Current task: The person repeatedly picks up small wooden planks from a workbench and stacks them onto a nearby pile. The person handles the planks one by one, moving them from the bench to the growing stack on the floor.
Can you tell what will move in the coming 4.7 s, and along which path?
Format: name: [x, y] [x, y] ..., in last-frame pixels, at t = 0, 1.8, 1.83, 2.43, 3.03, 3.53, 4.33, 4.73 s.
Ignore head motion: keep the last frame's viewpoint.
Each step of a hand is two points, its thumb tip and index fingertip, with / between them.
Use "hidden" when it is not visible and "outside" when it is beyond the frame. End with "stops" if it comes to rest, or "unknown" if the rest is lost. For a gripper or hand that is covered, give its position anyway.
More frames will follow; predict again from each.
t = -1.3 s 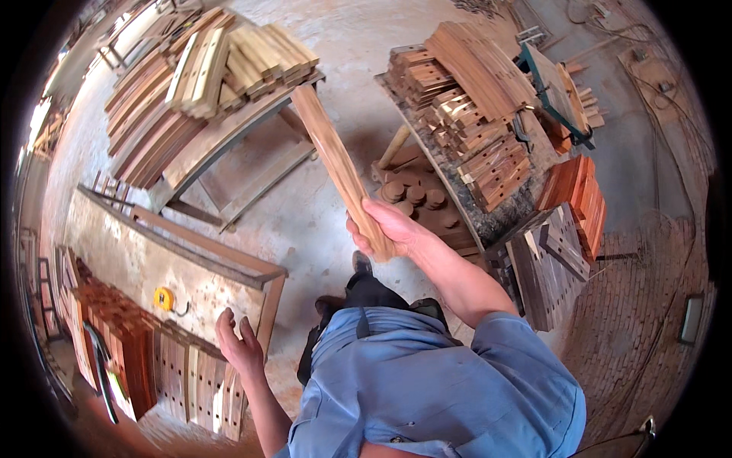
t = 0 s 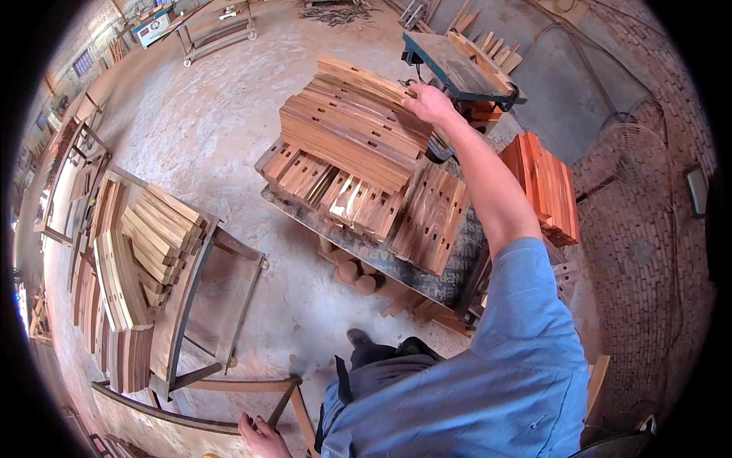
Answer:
brown slotted wooden plank: hidden outside outside outside outside outside [257, 302] [269, 273]
left hand: [257, 420]/[244, 414] outside outside outside outside outside [251, 445]/[237, 442] [252, 437]/[238, 432]
right hand: [404, 102]/[411, 95] [303, 310]/[303, 302] [303, 317]/[302, 309] [318, 352]/[318, 344] [275, 457]/[253, 451] outside/[260, 452] [290, 326]/[292, 335] [303, 307]/[302, 298]

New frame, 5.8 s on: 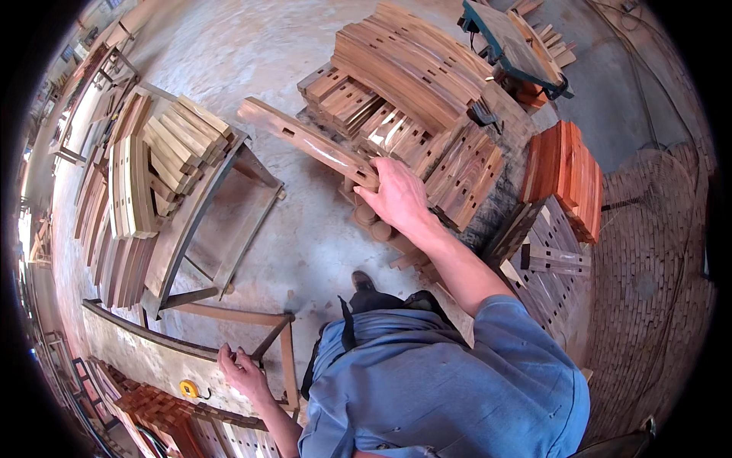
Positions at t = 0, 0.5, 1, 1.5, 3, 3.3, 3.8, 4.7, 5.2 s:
brown slotted wooden plank: [311, 142] [316, 141] [322, 141] [419, 20] hidden hidden hidden hidden hidden
slotted wooden plank with pale stripe: [218, 446] [218, 446] [218, 446] [218, 446] [218, 446] [218, 446] [223, 439] [222, 445] [226, 348]
left hand: [238, 352]/[226, 346] [240, 349]/[228, 344] [240, 349]/[229, 343] [241, 352]/[230, 345] [261, 371]/[250, 363] [256, 401]/[245, 399] [236, 456]/outside outside [209, 427]/[190, 429]
right hand: [360, 190]/[376, 166] [365, 191]/[380, 164] [368, 190]/[382, 167] [449, 58]/[464, 58] [444, 61]/[454, 55] [456, 32]/[461, 22] [353, 173]/[355, 160] [260, 385]/[230, 376] [270, 351]/[272, 360]

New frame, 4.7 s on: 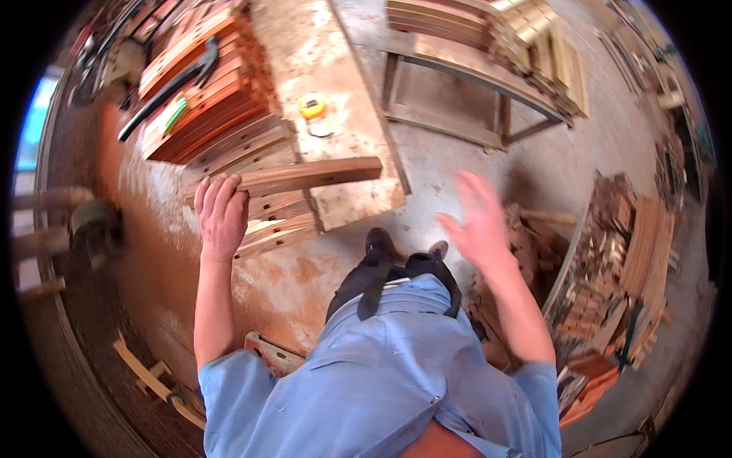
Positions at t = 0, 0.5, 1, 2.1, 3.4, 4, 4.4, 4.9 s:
slotted wooden plank with pale stripe: [288, 177] [528, 184] [599, 242] [667, 258] hidden hidden hidden hidden
reddish-brown slotted wooden plank: [237, 152] hidden hidden hidden hidden [238, 156] [236, 146] [298, 175]
left hand: [243, 194]/[243, 193] [339, 155]/[331, 123] [417, 177]/[421, 153] [441, 177]/[440, 157] [371, 208]/[361, 187] [217, 183]/[209, 174] [210, 181]/[207, 173] [252, 186]/[251, 187]
right hand: [446, 219]/[458, 181] [501, 224]/[484, 227] [562, 257]/[545, 251] [650, 279]/[651, 287] [654, 285]/[656, 291] [610, 249]/[609, 247] [566, 264]/[564, 263] [432, 209]/[443, 175]

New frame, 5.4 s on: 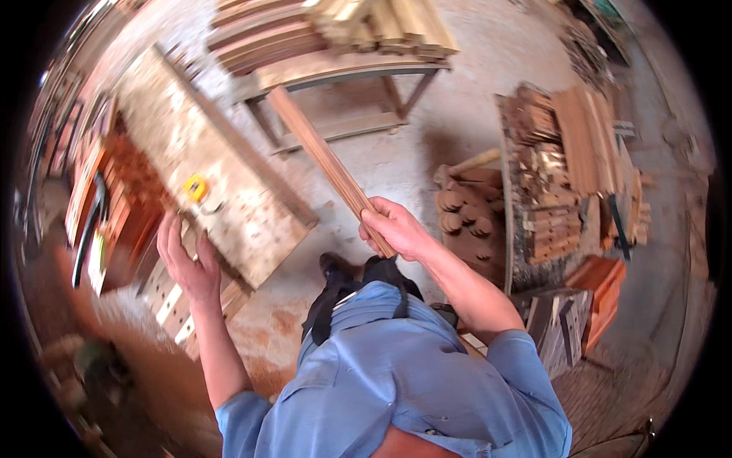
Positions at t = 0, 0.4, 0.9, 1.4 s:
reddish-brown slotted wooden plank: [332, 169] [492, 150] [597, 128] [592, 136]
left hand: [200, 232]/[179, 217] [298, 224]/[289, 202] [317, 210]/[311, 188] [320, 210]/[310, 193]
right hand: [364, 213]/[361, 215] [494, 186]/[479, 193] [596, 162]/[602, 171] [602, 168]/[610, 171]

